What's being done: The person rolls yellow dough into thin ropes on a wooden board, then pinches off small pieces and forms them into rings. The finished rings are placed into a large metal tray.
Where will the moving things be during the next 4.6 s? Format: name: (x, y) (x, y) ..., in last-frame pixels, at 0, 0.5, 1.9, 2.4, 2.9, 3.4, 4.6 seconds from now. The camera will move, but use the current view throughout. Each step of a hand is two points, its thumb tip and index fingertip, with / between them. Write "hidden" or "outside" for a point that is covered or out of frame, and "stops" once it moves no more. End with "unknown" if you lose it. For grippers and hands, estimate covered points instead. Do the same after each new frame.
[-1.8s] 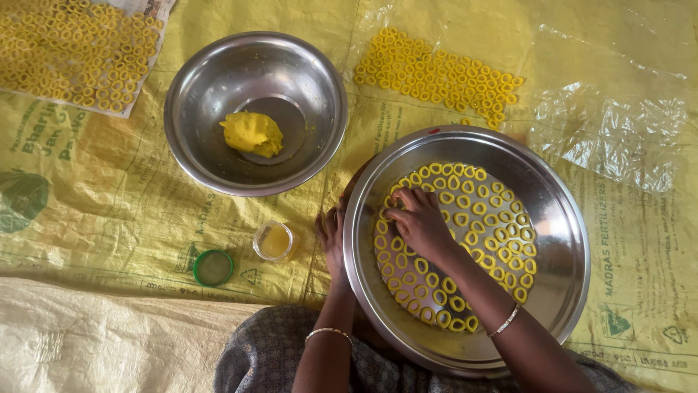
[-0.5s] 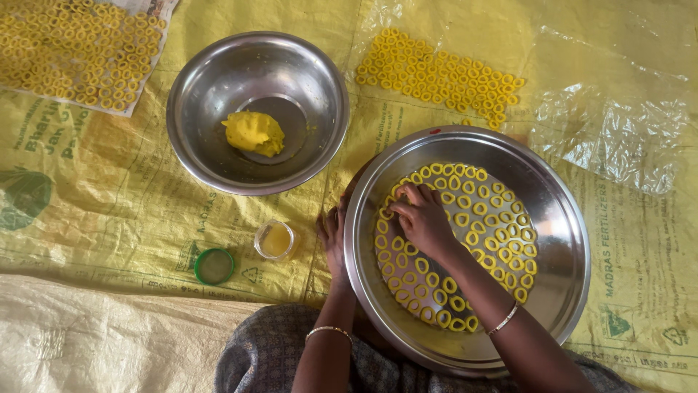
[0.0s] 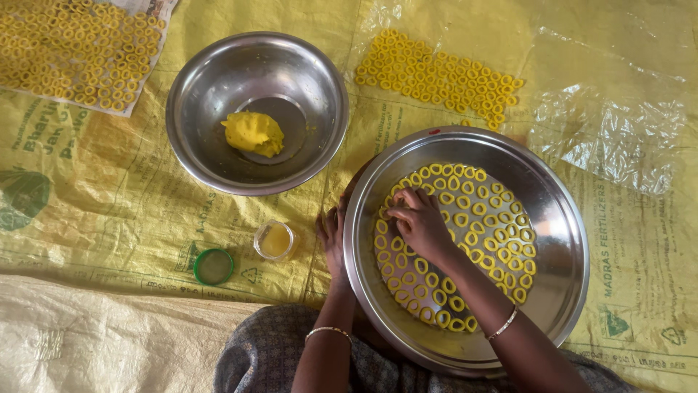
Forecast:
left hand: (352, 225)/(348, 205) (356, 225)/(349, 202) (353, 221)/(348, 204) (359, 225)/(350, 204) (360, 225)/(349, 201) (360, 225)/(350, 199) (365, 270)/(353, 253)
right hand: (400, 223)/(389, 215) (392, 232)/(387, 220) (397, 232)/(386, 225) (399, 240)/(384, 234) (397, 253)/(386, 250) (402, 254)/(386, 251) (400, 281)/(391, 271)

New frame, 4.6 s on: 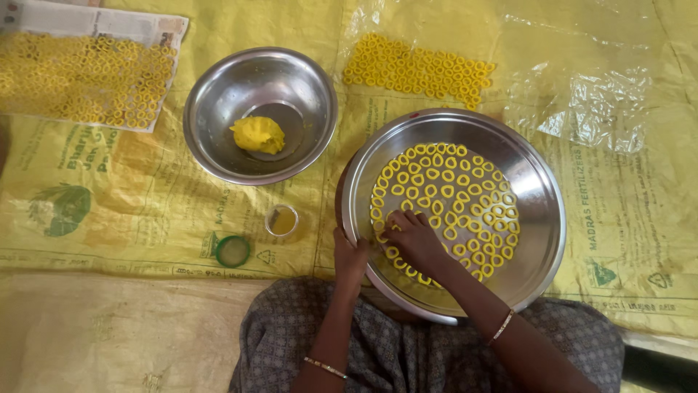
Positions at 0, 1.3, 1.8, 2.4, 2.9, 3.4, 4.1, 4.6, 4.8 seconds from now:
left hand: (363, 241)/(352, 229) (361, 239)/(351, 221) (366, 229)/(348, 213) (363, 233)/(346, 213) (363, 239)/(344, 211) (368, 239)/(348, 215) (367, 244)/(342, 209) (364, 237)/(338, 202) (363, 236)/(337, 202)
right hand: (396, 246)/(386, 238) (396, 233)/(381, 225) (395, 244)/(383, 230) (388, 240)/(385, 227) (399, 250)/(385, 241) (394, 245)/(382, 236) (402, 238)/(389, 231) (389, 238)/(380, 226) (387, 234)/(377, 222)

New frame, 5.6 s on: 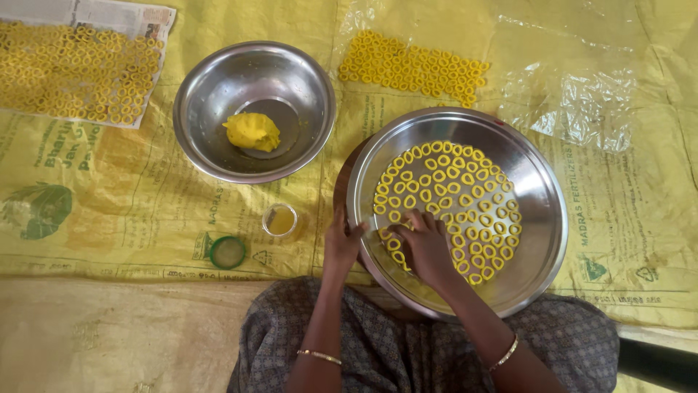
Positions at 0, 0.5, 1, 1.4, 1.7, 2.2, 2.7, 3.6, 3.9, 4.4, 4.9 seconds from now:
left hand: (364, 228)/(339, 207) (372, 245)/(347, 214) (371, 241)/(348, 208) (367, 231)/(343, 202) stops
right hand: (407, 244)/(392, 230) (404, 237)/(389, 223) (408, 229)/(391, 216) (418, 242)/(405, 227) (412, 239)/(397, 225) (398, 233)/(384, 222) (399, 238)/(383, 223) (400, 234)/(387, 223) (400, 232)/(387, 222) (398, 229)/(387, 223) (402, 242)/(392, 233)

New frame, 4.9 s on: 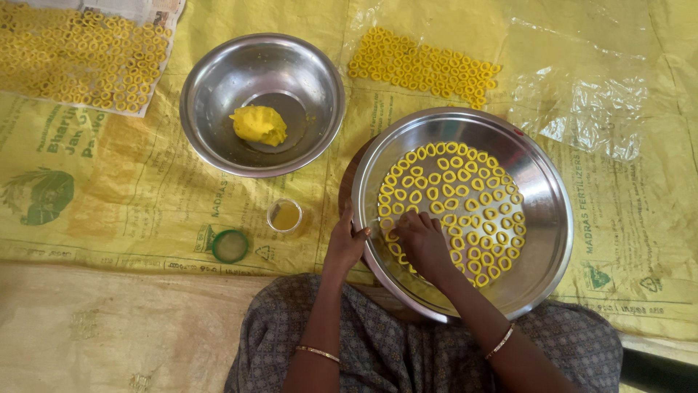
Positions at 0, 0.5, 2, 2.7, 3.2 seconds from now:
right hand: (404, 244)/(393, 235) (407, 243)/(395, 236) (386, 215)/(387, 212) (390, 218)/(388, 210) (386, 221)/(380, 213)

